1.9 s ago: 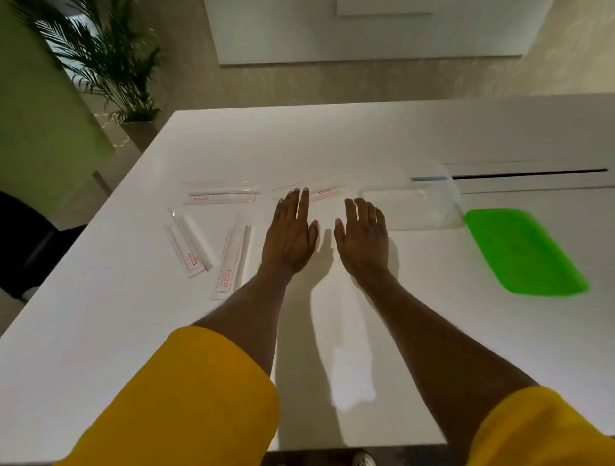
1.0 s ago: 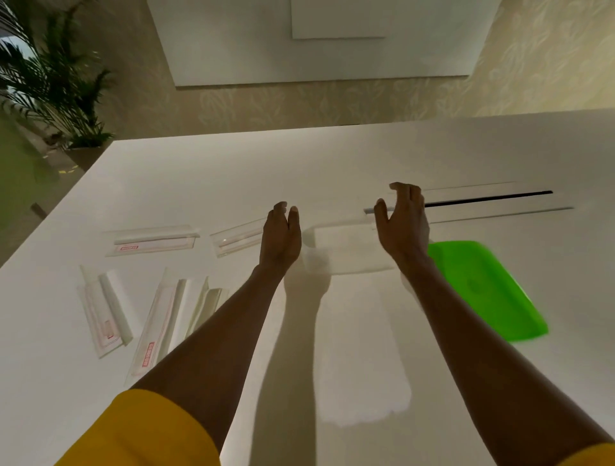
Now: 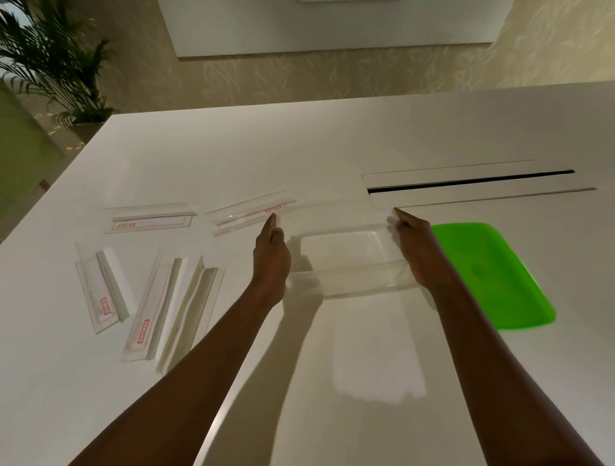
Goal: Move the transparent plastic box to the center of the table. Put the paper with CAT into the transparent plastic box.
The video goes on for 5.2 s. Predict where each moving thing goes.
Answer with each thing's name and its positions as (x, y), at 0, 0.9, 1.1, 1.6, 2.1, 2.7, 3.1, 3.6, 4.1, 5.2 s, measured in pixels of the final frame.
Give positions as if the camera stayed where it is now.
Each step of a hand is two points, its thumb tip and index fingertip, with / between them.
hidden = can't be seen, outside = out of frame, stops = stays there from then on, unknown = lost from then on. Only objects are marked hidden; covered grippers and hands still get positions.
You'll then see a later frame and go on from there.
transparent plastic box: (344, 250) (348, 288) stops
CAT paper in clear holder: (150, 218) (150, 218) (150, 218) (150, 218) (150, 218) (136, 211) (132, 204) (126, 209) (235, 209) (346, 251)
left hand: (276, 237)/(273, 216) (265, 265)/(258, 244) (247, 271)/(236, 245) (142, 267)/(132, 240) (133, 264)/(138, 246) (110, 221)/(110, 221) (85, 207)/(89, 209) (140, 207)/(94, 199) (207, 222)/(192, 183) (306, 271)/(314, 232)
right hand: (399, 230)/(394, 213) (410, 248)/(416, 235) (387, 229)/(390, 217) (198, 213)/(201, 211) (158, 207)/(158, 194) (160, 195)/(157, 193) (179, 194)/(161, 175) (163, 240)/(168, 181) (212, 231)/(239, 197) (374, 276)/(372, 246)

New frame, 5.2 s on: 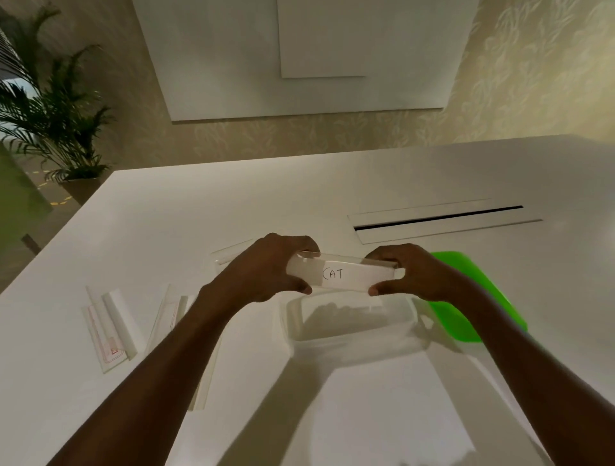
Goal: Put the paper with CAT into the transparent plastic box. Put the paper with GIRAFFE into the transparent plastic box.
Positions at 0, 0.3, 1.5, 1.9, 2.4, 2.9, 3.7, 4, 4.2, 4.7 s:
CAT paper in clear holder: (344, 274) (340, 293) (340, 303) stops
GIRAFFE paper in clear holder: (106, 331) (106, 331) (106, 331) (106, 331) (106, 331) (113, 326) (80, 340) (99, 329) (108, 317) (141, 318)
left hand: (311, 293)/(316, 259) (310, 314)/(314, 286) (324, 305)/(314, 292) (291, 274)/(286, 258) (114, 290)/(92, 280) (92, 321)/(89, 319) (32, 339)/(73, 342) outside/(62, 318) (43, 359)/(73, 326) (74, 354)/(98, 317)
right hand: (369, 295)/(365, 270) (368, 310)/(364, 286) (359, 304)/(354, 281) (297, 271)/(299, 257) (136, 304)/(148, 298) (88, 336)/(100, 324) (91, 291)/(101, 278) (112, 287)/(125, 277) (130, 279)/(141, 272) (169, 299)/(182, 285)

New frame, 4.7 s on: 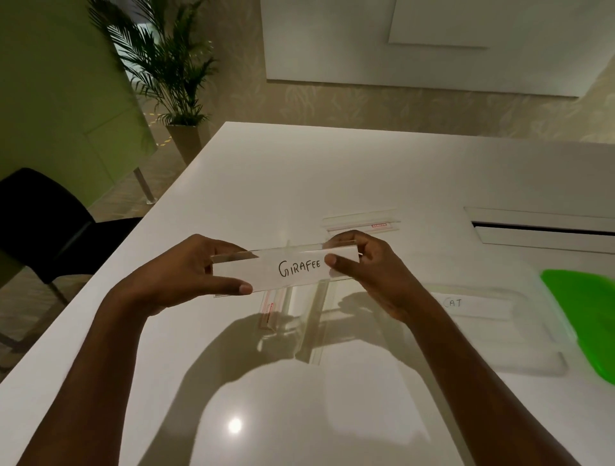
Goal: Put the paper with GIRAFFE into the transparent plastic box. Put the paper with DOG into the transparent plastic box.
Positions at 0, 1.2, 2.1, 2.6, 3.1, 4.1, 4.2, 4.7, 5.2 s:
GIRAFFE paper in clear holder: (286, 268) (476, 315) (470, 329) (468, 334) stops
DOG paper in clear holder: (361, 223) (361, 223) (361, 223) (361, 223) (369, 220) (362, 224) (362, 220) (362, 202) (384, 192)
left hand: (248, 288)/(260, 259) (455, 321)/(439, 297) (437, 324)/(434, 296) (435, 250)/(429, 227) (340, 203)/(324, 209) (333, 219)/(324, 222) (333, 219)/(327, 219) (357, 199)/(354, 198) (383, 168)/(372, 179)
right hand: (328, 258)/(329, 247) (506, 336)/(492, 305) (502, 335)/(488, 308) (449, 257)/(451, 243) (402, 199)/(412, 213) (397, 216)/(400, 216) (398, 218)/(401, 213) (378, 214)/(379, 207) (396, 190)/(392, 182)

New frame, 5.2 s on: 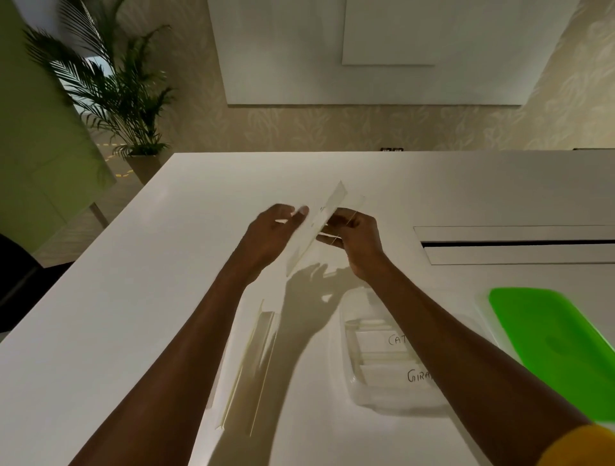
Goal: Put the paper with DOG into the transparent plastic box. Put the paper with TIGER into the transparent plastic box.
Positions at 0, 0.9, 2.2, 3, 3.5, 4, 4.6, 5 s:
DOG paper in clear holder: (316, 227) (337, 248) (416, 322) (406, 334) (408, 335) (412, 339) (408, 339) (406, 338)
left hand: (304, 206)/(300, 215) (318, 272)/(315, 254) (395, 338)/(389, 301) (376, 338)/(378, 311) (379, 338)/(372, 315) (396, 340)/(381, 308) (300, 321)/(281, 270) (212, 344)/(188, 306)
right hand: (329, 224)/(324, 216) (390, 233)/(379, 219) (439, 333)/(435, 299) (435, 336)/(427, 309) (431, 341)/(421, 306) (429, 341)/(421, 305) (319, 324)/(322, 290) (228, 348)/(233, 310)

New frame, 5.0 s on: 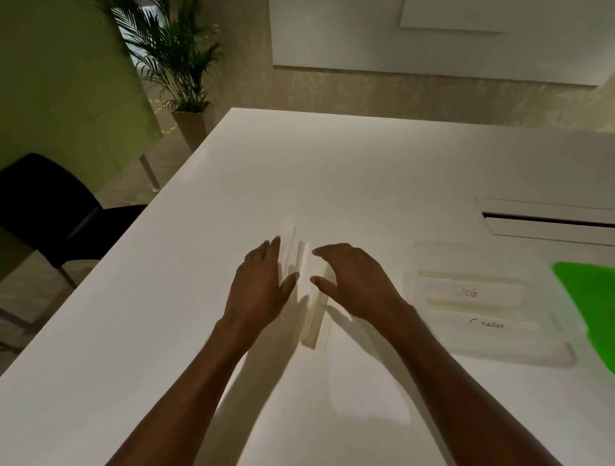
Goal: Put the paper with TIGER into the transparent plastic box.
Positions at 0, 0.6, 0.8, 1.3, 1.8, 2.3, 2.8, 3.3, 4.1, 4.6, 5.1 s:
TIGER paper in clear holder: (291, 259) (283, 272) (283, 270) (256, 258) (250, 259) (277, 253) (344, 256) (440, 260) (486, 289) (478, 312) (474, 319)
left hand: (295, 271)/(272, 238) (286, 276)/(280, 269) (271, 271)/(274, 273) (230, 255)/(246, 260) (218, 239)/(242, 257) (250, 280)/(260, 253) (299, 278)/(307, 249) (403, 265)/(403, 241) (466, 287)/(461, 266) (455, 315)/(446, 288) (443, 318)/(437, 291)
right hand: (313, 274)/(315, 245) (299, 268)/(291, 255) (305, 267)/(293, 253) (283, 228)/(303, 205) (288, 229)/(290, 219) (323, 225)/(327, 217) (397, 245)/(399, 235) (500, 272)/(493, 251) (517, 315)/(510, 288) (512, 325)/(513, 300) (512, 327)/(505, 298)

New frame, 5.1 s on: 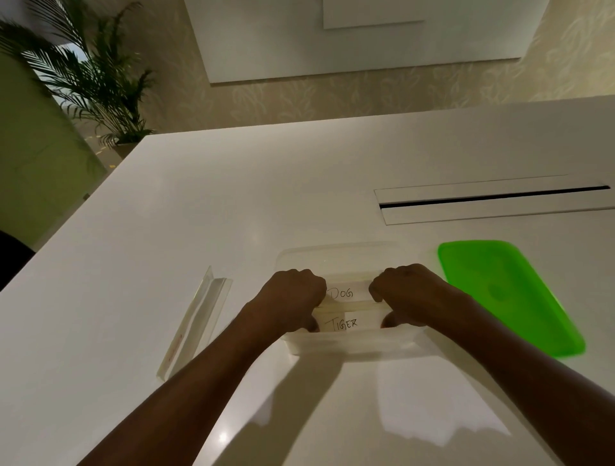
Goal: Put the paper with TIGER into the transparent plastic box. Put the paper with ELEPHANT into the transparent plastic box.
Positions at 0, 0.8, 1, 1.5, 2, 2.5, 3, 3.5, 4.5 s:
ELEPHANT paper in clear holder: (196, 322) (196, 322) (196, 322) (196, 322) (199, 319) (188, 310) (166, 300) (150, 308) (152, 284)
left hand: (315, 326)/(312, 297) (317, 298)/(311, 275) (276, 301)/(269, 273) (191, 333)/(168, 299) (173, 344)/(171, 315) (167, 343)/(161, 308) (142, 330)/(155, 305) (106, 343)/(123, 313) (76, 290)/(105, 250)
right hand: (384, 322)/(380, 293) (354, 295)/(351, 272) (328, 288)/(324, 255) (180, 314)/(179, 292) (195, 275)/(211, 272) (191, 268)/(201, 261) (182, 275)/(200, 255) (180, 301)/(196, 280) (187, 332)/(206, 284)

